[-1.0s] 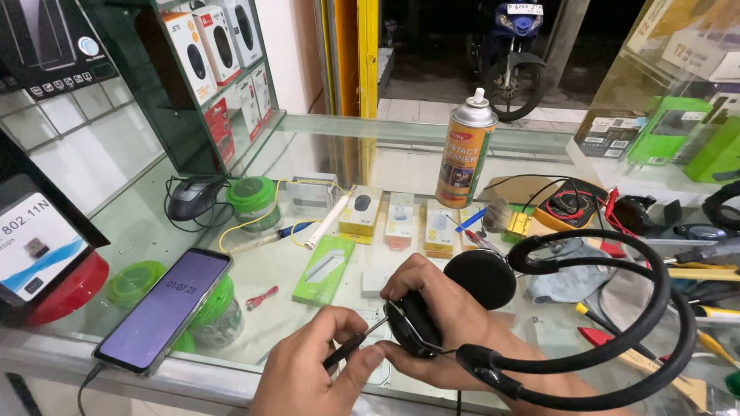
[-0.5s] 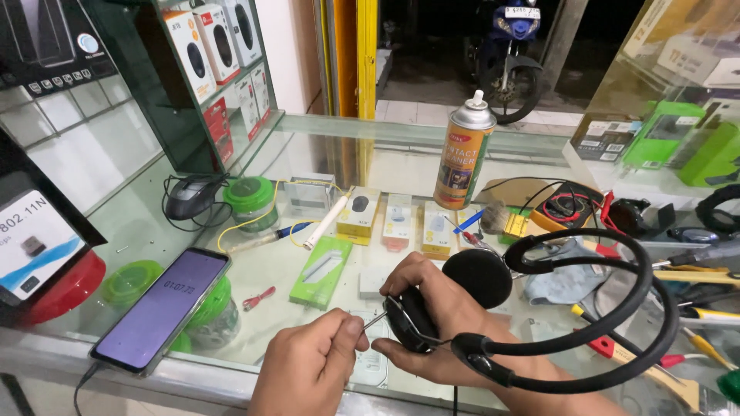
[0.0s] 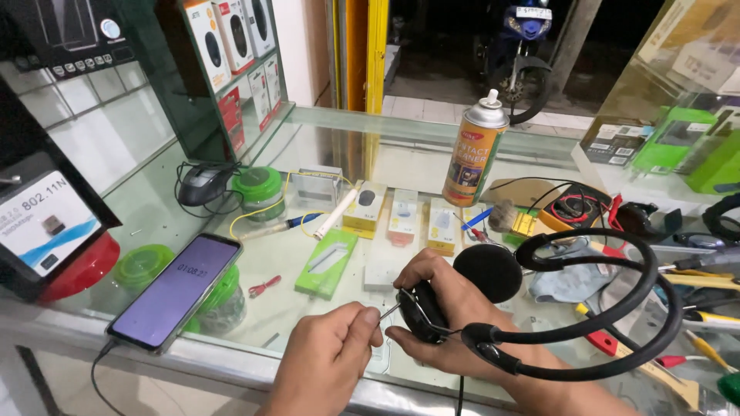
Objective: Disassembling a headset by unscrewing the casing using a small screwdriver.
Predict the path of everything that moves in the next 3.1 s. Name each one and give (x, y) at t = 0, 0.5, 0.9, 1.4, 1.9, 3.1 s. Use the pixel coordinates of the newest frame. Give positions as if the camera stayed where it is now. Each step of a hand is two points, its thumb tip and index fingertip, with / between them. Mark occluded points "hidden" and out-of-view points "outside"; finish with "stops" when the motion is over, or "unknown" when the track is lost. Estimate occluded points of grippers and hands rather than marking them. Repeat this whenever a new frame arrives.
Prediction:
black headset: (511, 314) (513, 310) (505, 315) (514, 312) (520, 322) (499, 262)
small black screwdriver: (377, 319) (364, 330) (355, 335) (367, 323) (387, 315) (387, 279)
left hand: (372, 311)/(373, 347) (375, 330)/(365, 345) (377, 342)/(355, 329) (389, 324)/(377, 323) (382, 316)/(373, 344) (388, 290)/(390, 287)
right hand: (391, 335)/(403, 286) (399, 331)/(401, 292) (395, 332)/(398, 293) (406, 317)/(409, 280) (405, 317)/(412, 288) (430, 291)/(449, 246)

